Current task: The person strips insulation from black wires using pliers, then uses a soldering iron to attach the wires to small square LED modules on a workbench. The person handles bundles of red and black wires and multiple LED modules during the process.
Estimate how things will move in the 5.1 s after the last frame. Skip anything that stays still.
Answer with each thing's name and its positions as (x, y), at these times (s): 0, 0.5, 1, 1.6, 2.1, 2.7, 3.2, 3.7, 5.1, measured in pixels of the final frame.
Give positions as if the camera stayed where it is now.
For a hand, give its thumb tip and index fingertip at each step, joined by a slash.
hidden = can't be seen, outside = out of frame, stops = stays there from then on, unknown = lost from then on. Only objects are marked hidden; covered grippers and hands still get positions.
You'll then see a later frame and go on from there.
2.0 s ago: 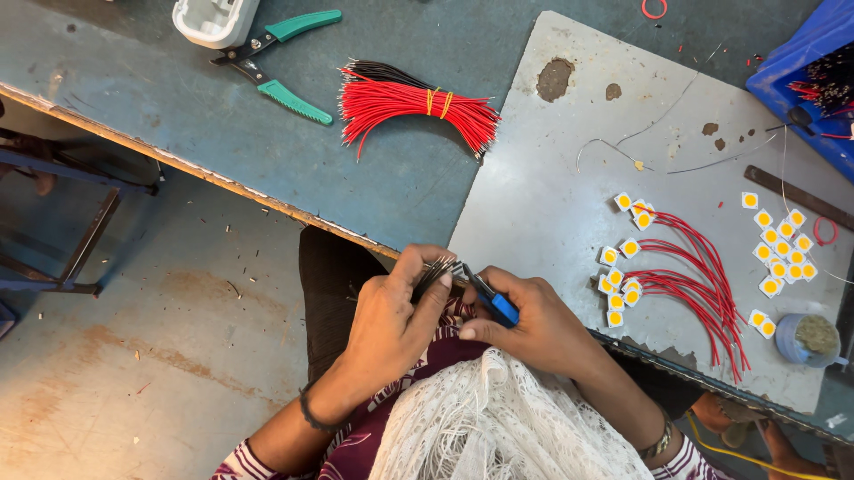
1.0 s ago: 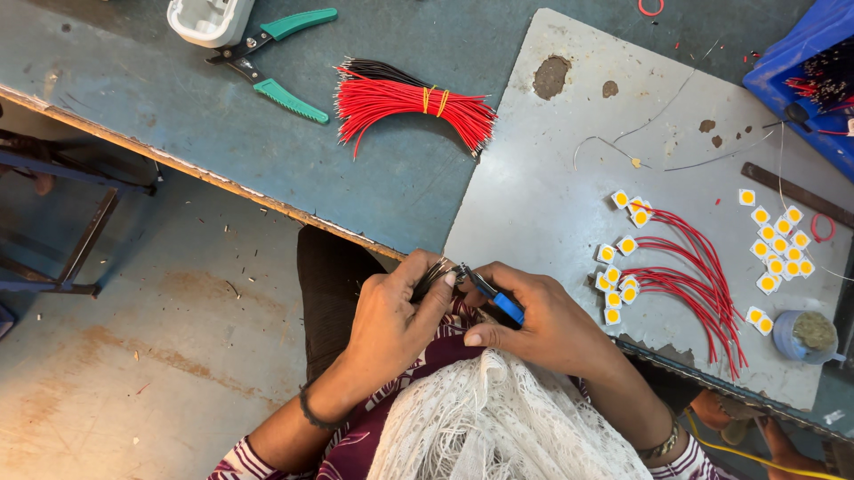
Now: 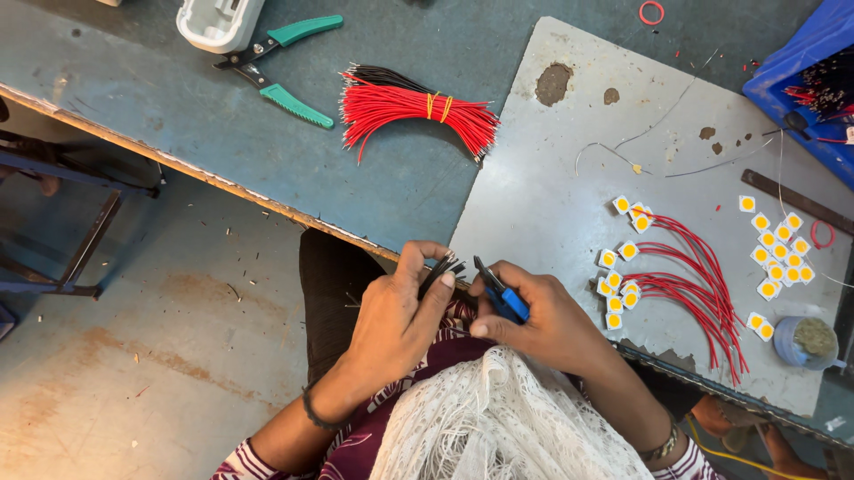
left hand: (446, 276)/(443, 264) (452, 280)/(447, 283) (453, 281)/(448, 286) (455, 281)/(447, 288) stops
right hand: (471, 331)/(479, 299) (471, 347)/(475, 302) (469, 344)/(475, 301) (465, 338)/(476, 300) (466, 335)/(475, 302) (474, 348)/(477, 299) (476, 343)/(482, 293) (473, 345)/(478, 297) (472, 329)/(488, 298)

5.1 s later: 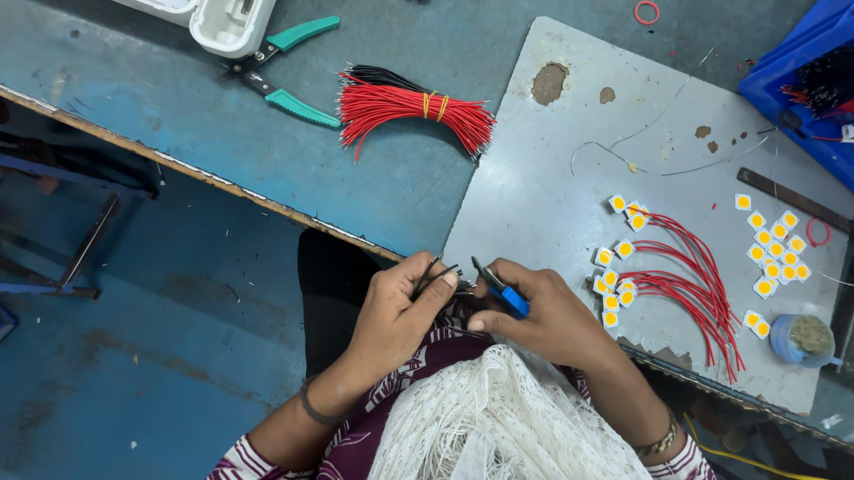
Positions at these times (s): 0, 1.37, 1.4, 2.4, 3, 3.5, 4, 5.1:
left hand: (453, 276)/(446, 293) (452, 277)/(457, 253) (449, 275)/(453, 250) (452, 276)/(457, 261) stops

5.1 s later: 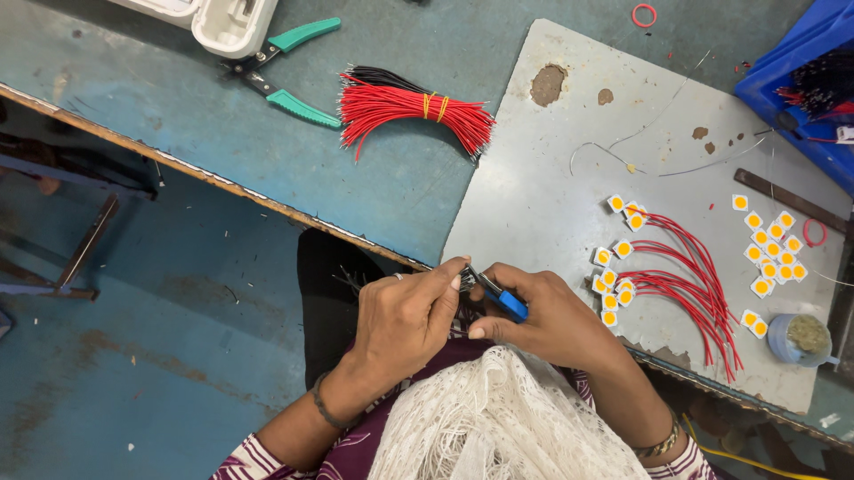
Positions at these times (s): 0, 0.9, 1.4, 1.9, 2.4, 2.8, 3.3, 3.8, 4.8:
blue-handled cutting pliers: (499, 295) (538, 98) (546, 102) stops
bunch of short black wires: (420, 287) (402, 275) (330, 231) (398, 251) (544, 261) (540, 263) (542, 277) (537, 293) (497, 254)
left hand: (457, 280)/(463, 260) (398, 277)/(404, 295) (328, 243)/(347, 249) (401, 257)/(400, 243) (532, 273)/(545, 280) (537, 279)/(549, 278) (544, 296)/(555, 293) (543, 301)/(543, 316) (544, 273)/(536, 265)
right hand: (469, 335)/(481, 301) (524, 114)/(537, 61) (490, 217)/(510, 142) (454, 303)/(439, 250) (556, 253)/(524, 251) (548, 262)/(520, 242) (542, 280)/(548, 247) (546, 284)/(545, 266) outside

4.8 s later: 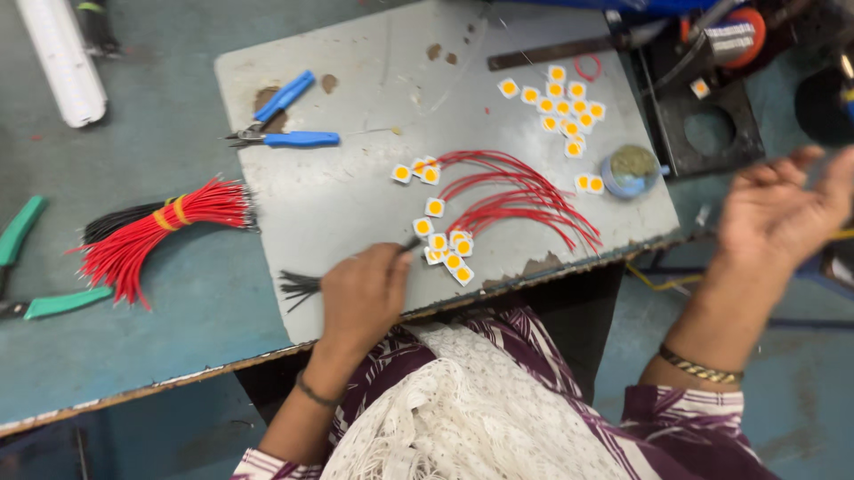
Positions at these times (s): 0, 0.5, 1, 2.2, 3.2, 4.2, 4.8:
bunch of short black wires: (350, 272) (358, 270) (337, 172) (338, 240) (333, 242) (324, 213) (322, 208)
yellow and blue soldering iron: hidden hidden hidden (578, 225) (505, 245) (528, 147) (445, 150)
square LED module with red wire: (402, 173) (402, 173) (402, 173) (398, 226) (397, 226) (345, 169) (363, 182)
square LED module with red wire: (422, 168) (422, 168) (422, 168) (422, 168) (422, 168) (422, 168) (415, 191)
left hand: (401, 256)/(392, 254) (406, 263)/(402, 249) (393, 183)/(391, 162) (390, 265)/(386, 246) (384, 265)/(382, 241) (357, 210)/(352, 192) (368, 208)/(364, 194)

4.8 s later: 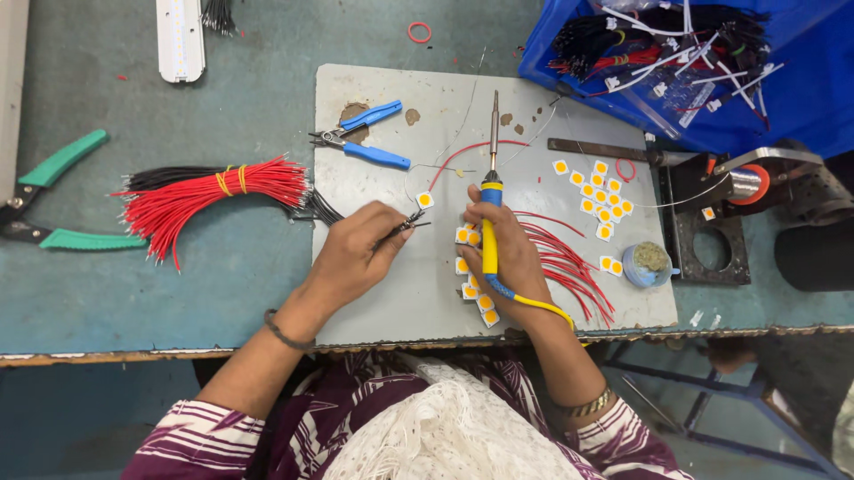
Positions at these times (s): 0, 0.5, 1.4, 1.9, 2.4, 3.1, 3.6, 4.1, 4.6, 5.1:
bunch of short black wires: (363, 225) (369, 269) (372, 276) (360, 274) (354, 273) (352, 273) stops
yellow and blue soldering iron: (491, 207) (470, 228) (469, 241) (552, 268) (546, 305) (529, 309) stops
square LED module with red wire: (462, 235) (434, 256) (436, 263) (431, 266) (430, 268) (429, 267) stops
left hand: (406, 237)/(406, 224) (402, 283)/(409, 265) (419, 304)/(425, 264) (407, 305)/(412, 273) (402, 305)/(403, 280) (400, 303)/(396, 284) (396, 298)/(390, 281) stops
right hand: (465, 250)/(474, 211) (439, 271)/(450, 233) (461, 278)/(452, 247) (543, 280)/(548, 250) (526, 295)/(524, 285) (507, 300)/(503, 294) (514, 295)/(513, 287) (501, 299)/(500, 290) stops

